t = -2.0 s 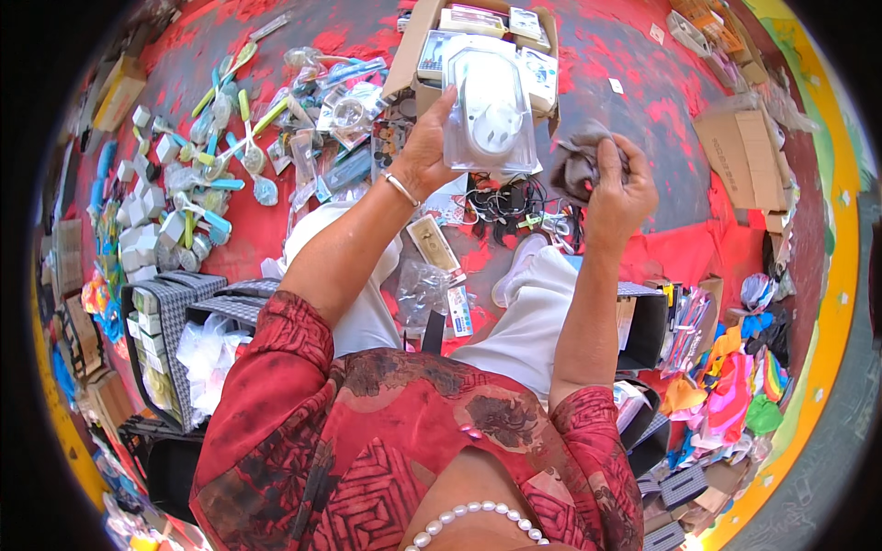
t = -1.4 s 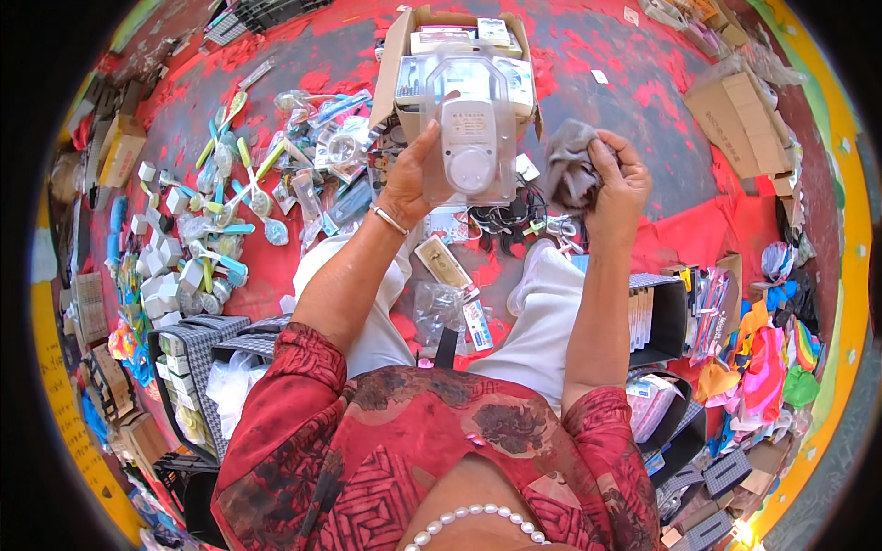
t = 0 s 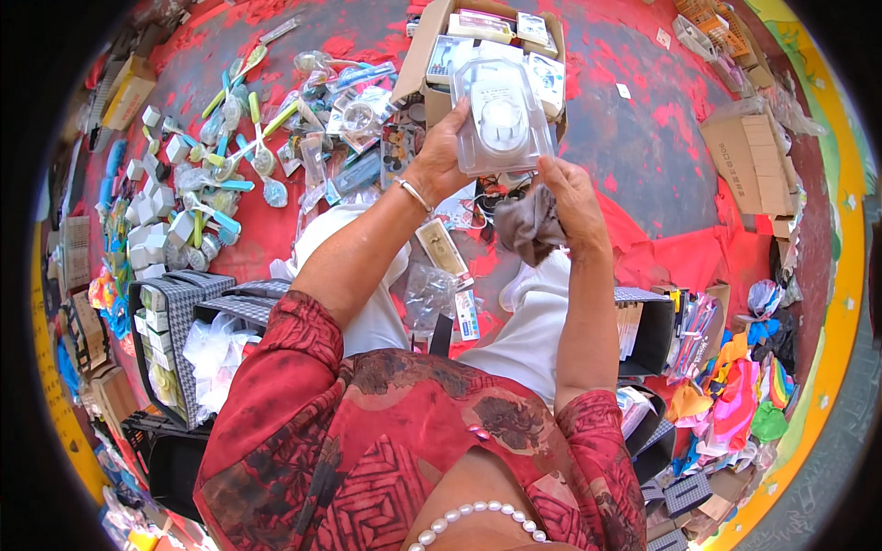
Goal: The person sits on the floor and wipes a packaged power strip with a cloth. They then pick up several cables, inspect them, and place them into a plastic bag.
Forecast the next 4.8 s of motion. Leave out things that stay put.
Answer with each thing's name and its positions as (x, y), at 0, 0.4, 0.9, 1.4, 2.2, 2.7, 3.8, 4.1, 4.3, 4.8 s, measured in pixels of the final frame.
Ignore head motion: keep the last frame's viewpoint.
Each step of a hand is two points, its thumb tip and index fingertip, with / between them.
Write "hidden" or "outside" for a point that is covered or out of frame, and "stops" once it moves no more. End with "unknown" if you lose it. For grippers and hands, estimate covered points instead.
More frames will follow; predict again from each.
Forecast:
white and green timer socket in clear plastic package: (499, 117) (538, 101) (491, 117) (492, 141) (506, 154) (521, 194) (518, 206) (515, 199) (515, 194) (520, 199)
gray-brown cloth: (529, 223) (548, 183) (574, 222) (490, 124) (519, 144) (614, 165) (565, 189) (604, 152) (597, 145) (535, 136)
left hand: (464, 95)/(501, 98) (464, 83)/(504, 101) (461, 82)/(494, 92) (457, 96)/(507, 110) (486, 108)/(524, 126) (521, 169)/(537, 175) (514, 151)/(534, 171) (501, 131)/(542, 166) (501, 131)/(535, 164) (505, 134)/(540, 159)
right hand: (546, 156)/(524, 175) (556, 154)/(562, 165) (513, 188)/(518, 180) (498, 166)/(500, 145) (530, 151)/(532, 123) (633, 139)/(639, 124) (579, 174)/(569, 160) (623, 140)/(626, 114) (614, 140)/(614, 116) (550, 158)/(555, 125)

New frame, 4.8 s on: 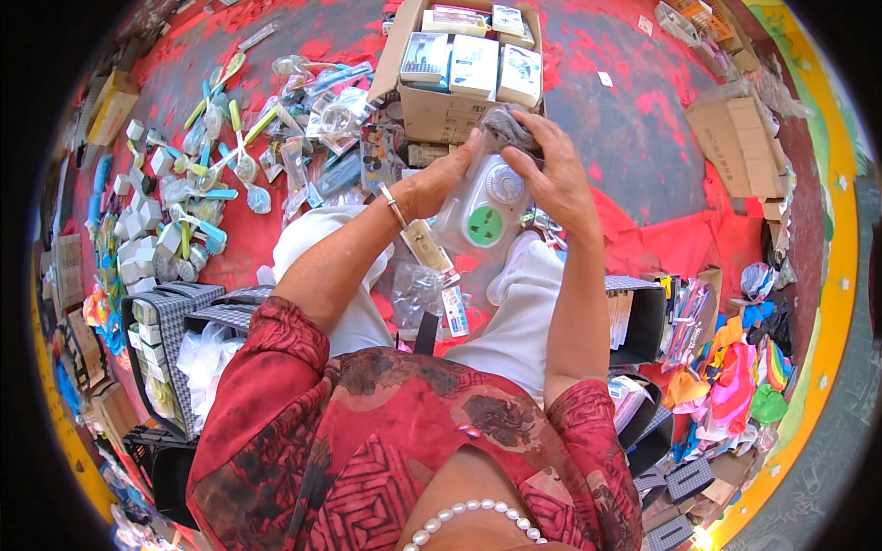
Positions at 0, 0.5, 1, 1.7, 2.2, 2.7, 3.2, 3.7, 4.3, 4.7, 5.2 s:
white and green timer socket in clear plastic package: (496, 193) (488, 196) (482, 174) (457, 125) (436, 211) (429, 239) (426, 225) (459, 284) (395, 220) (398, 213) (416, 228)
gray-brown cloth: (507, 128) (513, 139) (525, 142) (487, 229) (497, 304) (459, 365) (509, 382) (538, 227) (421, 376) (431, 394) (565, 397)
left hand: (476, 127)/(515, 151) (473, 132)/(513, 158) (459, 117)/(506, 141) (411, 94)/(466, 98) (338, 161)/(456, 146) (367, 231)/(468, 192) (322, 184)/(429, 160) (348, 230)/(470, 212) (284, 194)/(385, 152) (277, 192)/(392, 136) (307, 202)/(405, 160)
right hand: (523, 149)/(527, 115) (530, 154)/(516, 149) (524, 147)/(522, 142) (482, 262)/(480, 258) (518, 268)/(520, 250) (449, 273)/(465, 244) (523, 345)/(525, 318) (521, 217)/(540, 172) (423, 381)/(428, 366) (424, 395)/(433, 393) (541, 391)/(557, 390)

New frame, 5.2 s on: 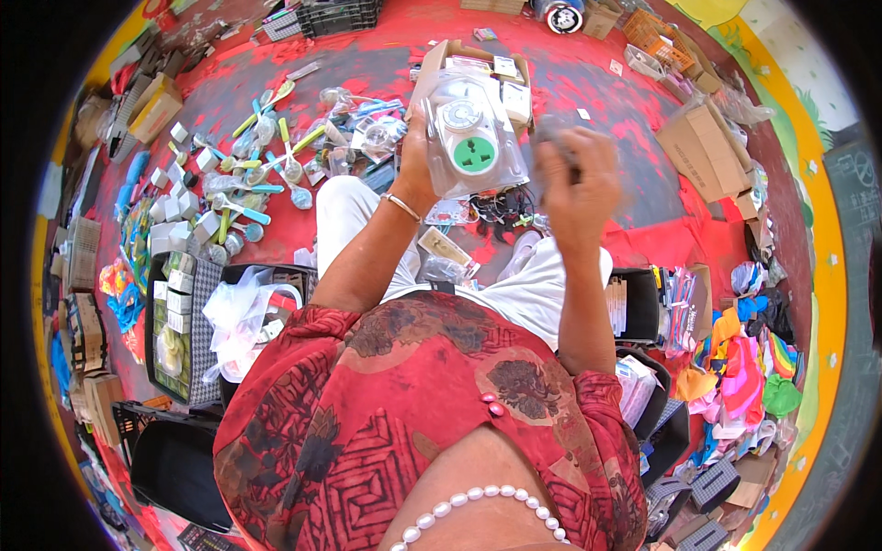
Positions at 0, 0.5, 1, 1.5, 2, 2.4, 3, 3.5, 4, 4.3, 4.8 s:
white and green timer socket in clear plastic package: (469, 128) (486, 150) (486, 156) (489, 148) (502, 130) (510, 117) (509, 141) (509, 165) (510, 166) (515, 159) (519, 167)
gray-brown cloth: (554, 149) (563, 123) (527, 123) (576, 163) (516, 219) (526, 214) (602, 192) (546, 110) (540, 104) (619, 138) (587, 163)
left hand: (417, 103)/(464, 97) (442, 110)/(497, 116) (443, 111)/(495, 117) (452, 110)/(494, 114) (467, 101)/(494, 87) (473, 93)/(507, 94) (508, 133)/(517, 130) (516, 162)/(517, 154) (518, 163)/(517, 157) (520, 156)/(523, 155) (524, 156)/(527, 163)
right hand: (542, 150)/(548, 140) (547, 108)/(551, 104) (518, 124)/(523, 119) (574, 131)/(569, 139) (532, 164)/(522, 146) (536, 173)/(537, 139) (621, 148)/(619, 143) (561, 116)/(553, 106) (549, 110)/(549, 104) (622, 107)/(616, 105) (611, 131)/(594, 122)

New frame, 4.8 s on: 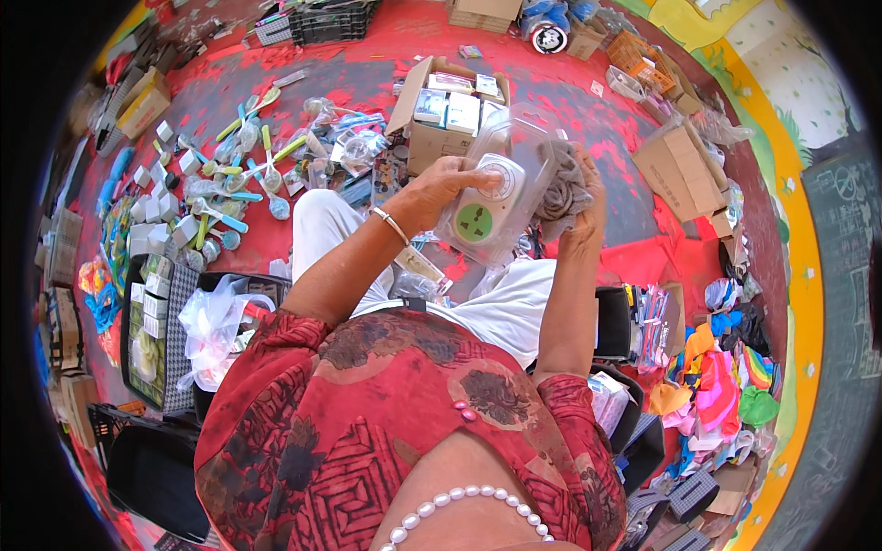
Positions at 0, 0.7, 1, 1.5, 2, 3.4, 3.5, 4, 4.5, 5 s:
white and green timer socket in clear plastic package: (493, 187) (495, 196) (492, 207) (489, 195) (489, 202) (486, 151) (484, 148) (488, 148) (458, 118) (467, 120)
gray-brown cloth: (561, 185) (546, 175) (509, 140) (533, 226) (503, 154) (527, 173) (527, 177) (562, 159) (517, 240) (503, 217)
left hand: (498, 177)/(502, 184) (506, 190)/(500, 188) (508, 201)/(504, 194) (497, 192)/(493, 186) (503, 194)/(499, 189) (497, 173)/(473, 153) (494, 169)/(469, 150) (496, 157)/(481, 155) (465, 111)/(464, 111) (471, 116)/(474, 120)
right hand: (586, 153)/(569, 144) (550, 161)/(544, 153) (520, 147)/(517, 142) (538, 177)/(533, 170) (504, 139)/(498, 136) (530, 120)/(530, 116) (526, 129)/(529, 124) (573, 107)/(579, 105) (511, 186)/(509, 178) (504, 158)/(503, 154)

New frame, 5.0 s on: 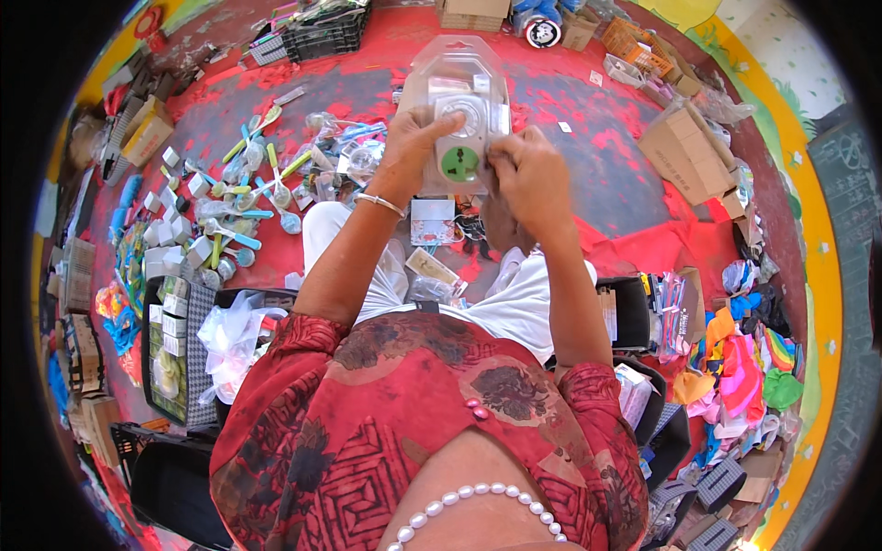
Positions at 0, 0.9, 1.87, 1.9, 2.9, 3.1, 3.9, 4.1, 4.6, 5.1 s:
white and green timer socket in clear plastic package: (459, 121) (459, 124) (467, 134) (468, 134) (453, 127) (454, 125) (428, 111) (451, 116) (436, 111) (464, 117)
gray-brown cloth: (503, 214) (536, 182) (538, 172) (531, 170) (491, 135) (494, 164) (539, 196) (543, 174) (510, 202) (523, 207)
left hand: (461, 117)/(466, 121) (460, 116)/(465, 117) (461, 125)/(469, 124) (462, 125)/(469, 124) (445, 121)/(459, 115) (439, 115)/(455, 107) (412, 94)/(424, 92) (438, 102)/(444, 98) (415, 94)/(426, 92) (429, 105)/(462, 102)
right hand: (499, 155)/(497, 151) (544, 132)/(558, 132) (554, 126)/(552, 122) (542, 126)/(540, 121) (487, 136)/(496, 108) (508, 184)/(502, 161) (549, 173)/(550, 165) (560, 140)/(563, 132) (514, 166)/(512, 160) (526, 143)/(519, 142)

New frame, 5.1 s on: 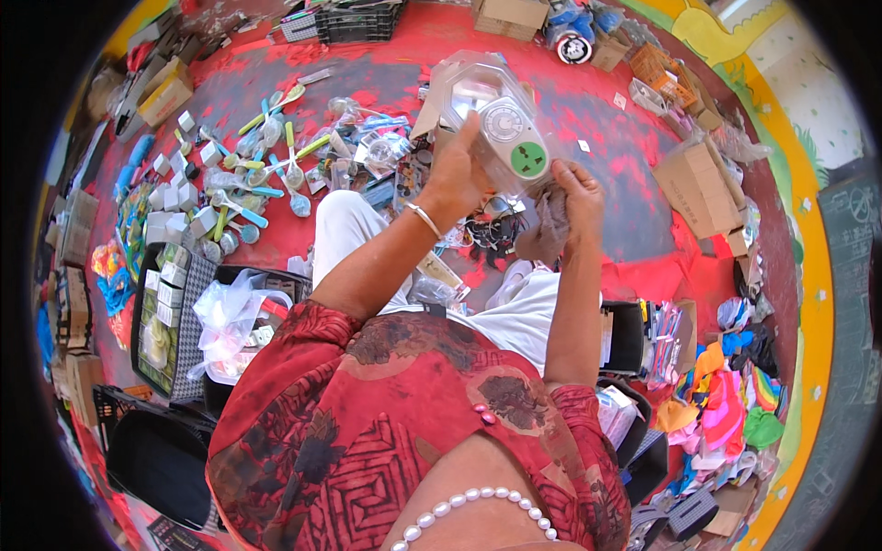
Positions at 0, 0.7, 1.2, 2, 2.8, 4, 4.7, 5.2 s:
white and green timer socket in clear plastic package: (503, 128) (494, 213) (488, 191) (495, 182) (503, 192) (496, 211) (494, 188) (499, 202)
gray-brown cloth: (546, 225) (589, 216) (585, 199) (548, 168) (543, 162) (565, 206) (536, 194) (531, 147)
left hand: (471, 111)/(502, 112) (500, 202)/(504, 205) (490, 167)/(501, 164) (492, 172)/(503, 159) (517, 208)/(514, 172) (505, 213)/(506, 181) (500, 184)/(503, 162) (514, 204)/(520, 184)
right hand: (558, 162)/(550, 160) (549, 169)/(545, 175) (602, 170)/(607, 149) (568, 149)/(578, 134) (554, 149)/(538, 138) (564, 181)/(557, 173) (547, 169)/(545, 157) (552, 150)/(542, 144)

